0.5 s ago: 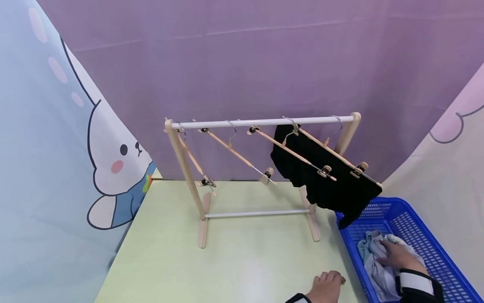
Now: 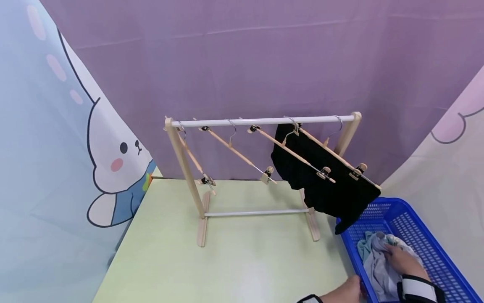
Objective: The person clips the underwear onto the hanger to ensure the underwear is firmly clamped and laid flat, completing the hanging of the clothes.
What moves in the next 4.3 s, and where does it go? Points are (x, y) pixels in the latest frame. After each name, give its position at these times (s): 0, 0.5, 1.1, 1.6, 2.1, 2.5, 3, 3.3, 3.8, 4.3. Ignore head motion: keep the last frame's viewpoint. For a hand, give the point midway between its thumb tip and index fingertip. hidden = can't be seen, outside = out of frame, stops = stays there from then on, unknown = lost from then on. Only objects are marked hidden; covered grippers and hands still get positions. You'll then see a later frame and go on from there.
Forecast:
gray boxer briefs: (384, 268) (391, 258) (402, 242) (369, 254) (312, 269) (296, 277) (277, 263) (268, 250) (272, 256) (267, 265)

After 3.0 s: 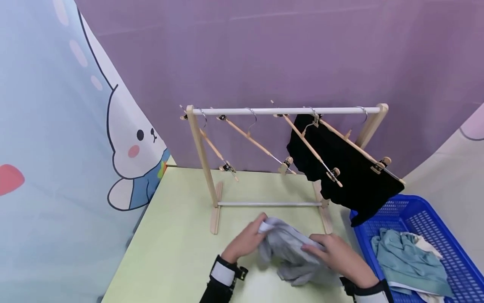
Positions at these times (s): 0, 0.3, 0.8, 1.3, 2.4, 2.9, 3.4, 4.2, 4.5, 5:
gray boxer briefs: (293, 252) (285, 240) (291, 246) (280, 256) (276, 253) stops
wooden clip hanger: (306, 144) (306, 144) (306, 144) (306, 144) (306, 144) (306, 144) (306, 144) (303, 143) (299, 143) (295, 151)
left hand: (269, 228) (246, 211) (236, 223) (239, 216) (206, 179) (207, 168) (211, 172) stops
right hand: (306, 250) (315, 236) (331, 240) unknown

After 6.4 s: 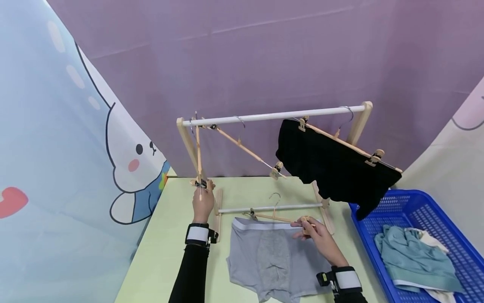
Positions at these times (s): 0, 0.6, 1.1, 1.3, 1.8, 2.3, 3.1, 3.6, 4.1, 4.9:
gray boxer briefs: (278, 258) (278, 258) (278, 258) (280, 259) (279, 263) (281, 262) (284, 263) stops
left hand: (210, 183) (227, 220) (279, 268) (279, 272) (283, 261) (309, 217) (310, 222) (310, 218) (311, 215) (310, 213)
right hand: (299, 221) (307, 218) (310, 221) (311, 222) (310, 222) (309, 224) (310, 224) (317, 231) (315, 230) (313, 225)

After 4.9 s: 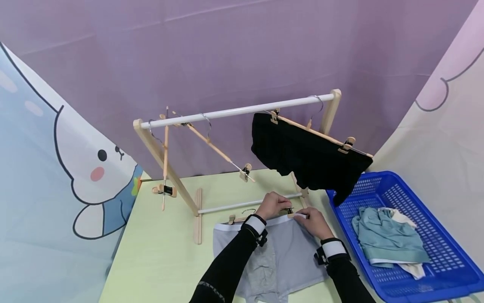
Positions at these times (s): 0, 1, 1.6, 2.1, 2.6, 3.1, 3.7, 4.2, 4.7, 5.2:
wooden clip hanger: (253, 217) (268, 216) (261, 218) (261, 218) (271, 217) (267, 217) (270, 218) (276, 216) stops
left hand: (290, 205) (282, 194) (225, 206) (220, 225) stops
right hand: (294, 216) (297, 216) (299, 207) (263, 199) (229, 208) (230, 218) (229, 227) (230, 221) (231, 222) (232, 225)

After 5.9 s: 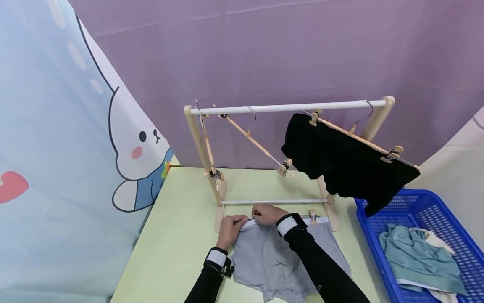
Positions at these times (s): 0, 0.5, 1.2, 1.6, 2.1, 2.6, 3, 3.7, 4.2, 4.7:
wooden clip hanger: (304, 216) (307, 220) (304, 218) (303, 218) (303, 218) (302, 217) (300, 217) (300, 221) (280, 218) (281, 217)
right hand: (252, 216) (252, 216) (251, 216) (252, 213) (249, 213) (249, 208) (250, 206) (247, 207) (277, 194) (310, 218)

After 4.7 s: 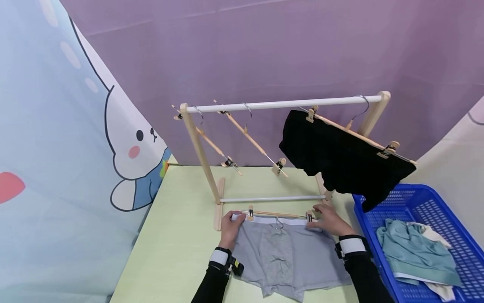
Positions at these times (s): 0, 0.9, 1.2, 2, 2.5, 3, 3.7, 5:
gray boxer briefs: (284, 255) (282, 255) (282, 255) (284, 260) (281, 256) (282, 255) (293, 232) (310, 175)
wooden clip hanger: (279, 215) (282, 217) (284, 217) (281, 223) (280, 221) (282, 220) (298, 201) (326, 138)
left hand: (242, 215) (271, 223) (278, 217) (272, 204) (245, 193) (203, 166) (209, 161) (210, 161)
right hand: (308, 215) (297, 219) (299, 218) (305, 227) (301, 224) (306, 224) (325, 216) (358, 166)

